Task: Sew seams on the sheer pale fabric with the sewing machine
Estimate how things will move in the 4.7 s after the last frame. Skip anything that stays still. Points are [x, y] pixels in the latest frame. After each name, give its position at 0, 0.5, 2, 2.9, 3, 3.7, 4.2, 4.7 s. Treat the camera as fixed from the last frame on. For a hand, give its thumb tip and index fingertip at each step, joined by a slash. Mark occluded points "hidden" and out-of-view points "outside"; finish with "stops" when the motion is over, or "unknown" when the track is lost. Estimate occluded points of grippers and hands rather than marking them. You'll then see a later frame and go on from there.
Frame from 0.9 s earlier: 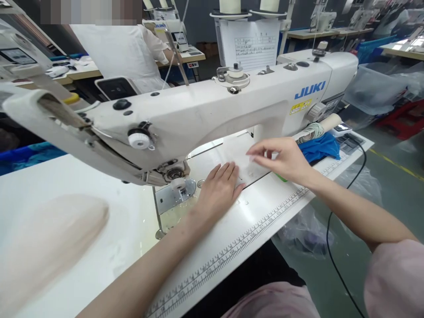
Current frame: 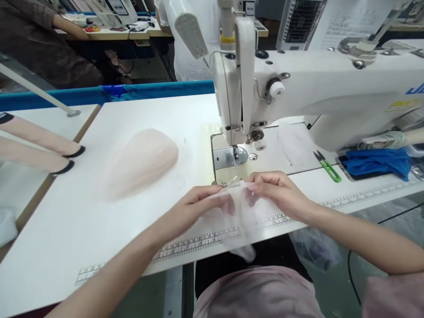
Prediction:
sheer pale fabric piece: [241, 212] [244, 193] stops
left hand: [233, 192]/[232, 213] [237, 172]/[227, 191] [232, 175]/[235, 173] [234, 176]/[236, 173] [234, 177]/[236, 174] [236, 178]/[233, 177] stops
right hand: [248, 185]/[258, 201] [243, 185]/[246, 178] [245, 172]/[239, 175] [244, 178]/[239, 175] [245, 178]/[238, 175] [249, 175]/[245, 178] [246, 179]/[248, 183] [246, 178]/[247, 182]

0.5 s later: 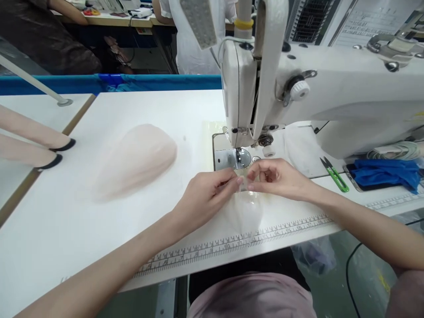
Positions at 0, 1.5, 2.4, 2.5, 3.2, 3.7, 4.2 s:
left hand: [241, 180]/[229, 199] [235, 182]/[238, 180] [238, 184]/[240, 180] [238, 184]/[240, 181] [240, 186]/[236, 184] stops
right hand: [247, 194]/[250, 185] [249, 180]/[242, 183] [248, 185]/[243, 182] [248, 186]/[242, 181] [254, 183]/[249, 186] [250, 187]/[252, 191] [251, 186]/[251, 190]

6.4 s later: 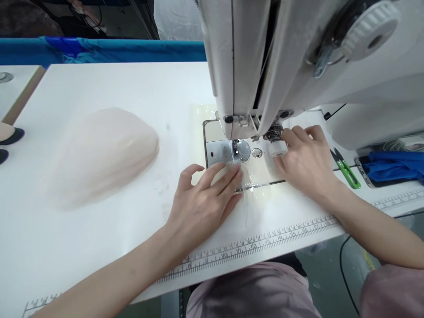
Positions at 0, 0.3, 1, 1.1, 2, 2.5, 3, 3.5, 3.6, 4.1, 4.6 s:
sheer pale fabric piece: [245, 189] [245, 185] [245, 177] [245, 177] [244, 181] [242, 164] [242, 182] [240, 181] [240, 179] [239, 169] [236, 161]
left hand: [238, 189]/[244, 175] [239, 186]/[245, 168] [240, 184]/[243, 163] [239, 183]/[243, 163] [224, 201]/[233, 197] [240, 169]/[233, 174] [239, 189]/[241, 183] [232, 196]/[247, 182] [233, 193]/[248, 180] [228, 173]/[242, 161] [234, 162]/[238, 168]
right hand: [277, 151]/[270, 146] [259, 169]/[246, 161] [258, 165]/[250, 160] [258, 165]/[249, 159] [262, 181]/[261, 188] [260, 158]/[247, 157] [257, 175]/[254, 183] [256, 176]/[253, 184] [257, 173]/[252, 181] [253, 158]/[248, 164] [247, 158]/[244, 164]

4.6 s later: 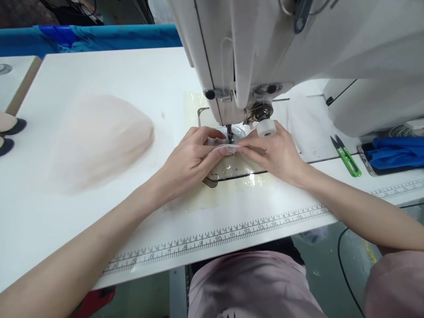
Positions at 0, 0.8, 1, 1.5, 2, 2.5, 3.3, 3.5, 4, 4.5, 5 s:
sheer pale fabric piece: [229, 148] [232, 151] [231, 148] [231, 148] [231, 148] [231, 145] [229, 154] [231, 155] [233, 158] [233, 154] [230, 154]
left hand: [226, 148]/[232, 155] [226, 171]/[238, 158] [226, 163]/[238, 150] [223, 164]/[234, 154] [223, 161]/[235, 150] [224, 159]/[236, 149] [218, 159]/[229, 148] [226, 165]/[231, 149] [232, 172]/[234, 148] [234, 171]/[233, 147] [223, 174]/[228, 174]
right hand: [240, 145]/[238, 151] [244, 152]/[241, 159] [245, 146]/[240, 153] [251, 151]/[238, 148] [252, 147]/[239, 145] [251, 147]/[239, 146] [251, 153]/[234, 153] [251, 153]/[238, 151] [243, 153]/[239, 146] [243, 153]/[239, 144] [238, 187]/[240, 165]

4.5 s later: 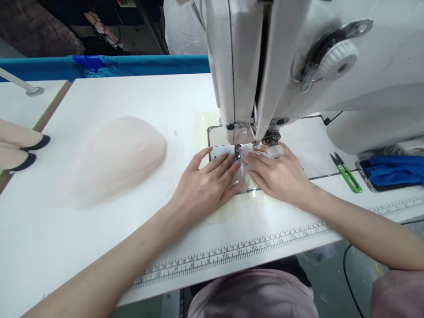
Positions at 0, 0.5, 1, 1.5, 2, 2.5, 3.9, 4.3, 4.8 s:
sheer pale fabric piece: [241, 170] [239, 170] [241, 172] [240, 162] [240, 162] [242, 172] [240, 166] [239, 161] [238, 161]
left hand: [242, 186]/[242, 163] [232, 189]/[236, 189] [229, 181]/[238, 175] [239, 162]/[236, 166] [241, 165]/[237, 170] [236, 187]/[247, 176] [232, 184]/[245, 173] [233, 176]/[242, 165] [236, 183]/[242, 172]
right hand: [250, 169]/[246, 160] [247, 203]/[248, 181] [252, 174]/[243, 178] [253, 155]/[246, 160] [250, 153]/[249, 158] [254, 188]/[253, 193] [254, 178]/[248, 182] [253, 170]/[245, 171] [258, 170]/[244, 169]

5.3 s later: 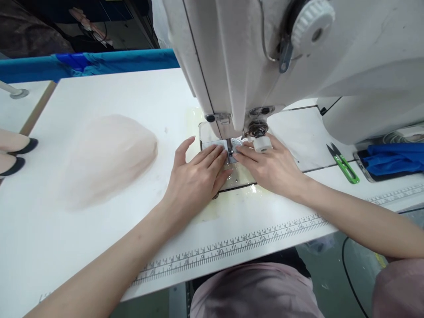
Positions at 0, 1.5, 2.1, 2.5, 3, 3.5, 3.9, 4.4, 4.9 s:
sheer pale fabric piece: [229, 154] [228, 186] [230, 192] [226, 193] [225, 191] [224, 196] [224, 196] [222, 197] [223, 211]
left hand: [230, 170]/[235, 156] [220, 178]/[217, 169] [241, 185]/[235, 191] [235, 182]/[232, 184] [230, 182]/[229, 181] [227, 183]/[233, 182] [228, 183]/[233, 183] [229, 184]/[230, 185] [231, 189]/[241, 185]
right hand: [252, 158]/[237, 155] [239, 176]/[238, 179] [238, 193]/[235, 181] [242, 180]/[239, 173] [243, 179]/[242, 177] [241, 178]/[237, 177] [244, 178]/[238, 181] [243, 182]/[234, 184] [253, 194]/[244, 202]

